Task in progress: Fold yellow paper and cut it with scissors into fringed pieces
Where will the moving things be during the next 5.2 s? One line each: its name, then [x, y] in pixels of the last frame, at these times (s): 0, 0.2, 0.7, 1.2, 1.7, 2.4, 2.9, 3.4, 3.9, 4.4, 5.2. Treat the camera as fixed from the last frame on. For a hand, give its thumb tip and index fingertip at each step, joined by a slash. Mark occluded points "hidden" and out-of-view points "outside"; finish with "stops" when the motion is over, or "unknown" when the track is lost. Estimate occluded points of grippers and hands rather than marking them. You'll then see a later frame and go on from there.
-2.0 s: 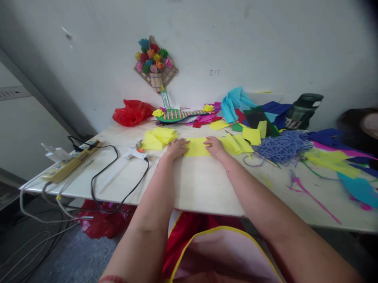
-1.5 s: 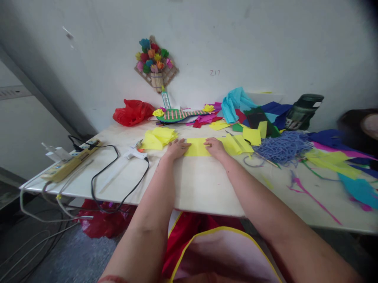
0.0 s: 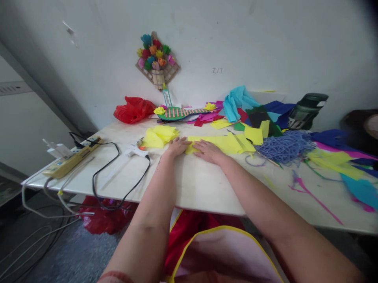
left hand: [187, 146]/[191, 143] [190, 149]/[192, 145] [187, 148]/[189, 140] [189, 142]/[189, 136] [203, 148]/[207, 142] [212, 153]/[206, 141] [212, 152]/[207, 142] [211, 149]/[206, 141] [213, 151]/[206, 141] stops
right hand: [194, 153]/[192, 146] [194, 152]/[193, 145] [194, 152]/[192, 145] [194, 152]/[191, 146] [196, 152]/[192, 142] [215, 142]/[212, 134] [216, 142]/[212, 134] [216, 144]/[211, 135] [216, 144]/[210, 136] [216, 144]/[211, 143] [216, 144]/[210, 141]

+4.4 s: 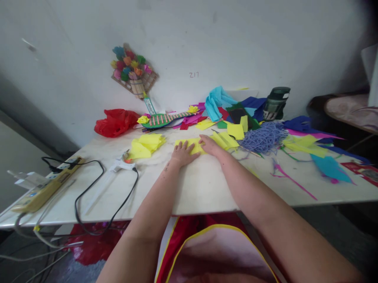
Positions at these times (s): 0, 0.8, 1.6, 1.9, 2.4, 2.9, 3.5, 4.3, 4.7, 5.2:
long yellow paper strip: [198, 145] [198, 146] [198, 146] [198, 146] [198, 145] [196, 145] [193, 146] [199, 145] [199, 145] [207, 142]
right hand: [203, 145]/[198, 144] [203, 145]/[197, 143] [202, 145]/[196, 139] [203, 145]/[196, 138] [202, 145]/[196, 138] [198, 147]/[193, 142] [197, 147]/[195, 143] [199, 146]/[196, 140] [202, 144]/[201, 139] [193, 145]/[190, 138]

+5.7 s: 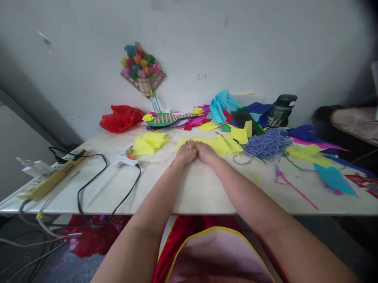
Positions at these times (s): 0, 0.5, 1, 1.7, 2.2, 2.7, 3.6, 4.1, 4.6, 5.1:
left hand: [195, 149]/[193, 142] [188, 147]/[185, 142] [178, 143]/[170, 143] [183, 146]/[177, 148] [188, 145]/[180, 145] [187, 150]/[183, 143] [196, 150]/[193, 149] stops

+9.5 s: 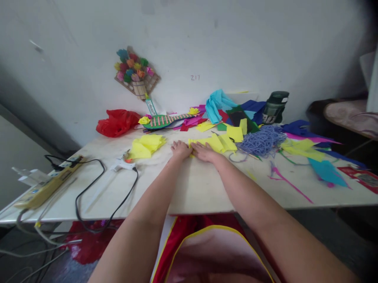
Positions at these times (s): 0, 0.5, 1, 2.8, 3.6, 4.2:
long yellow paper strip: [213, 142] [212, 141] [208, 140] hidden [183, 138] [181, 139]
black-handled scissors: hidden hidden hidden [221, 132] [199, 146] [198, 148]
right hand: [192, 151]/[191, 144] [194, 150]/[192, 140] [194, 148]/[192, 138] [225, 138]/[225, 134] [198, 148]/[198, 150] [197, 151]/[196, 154]

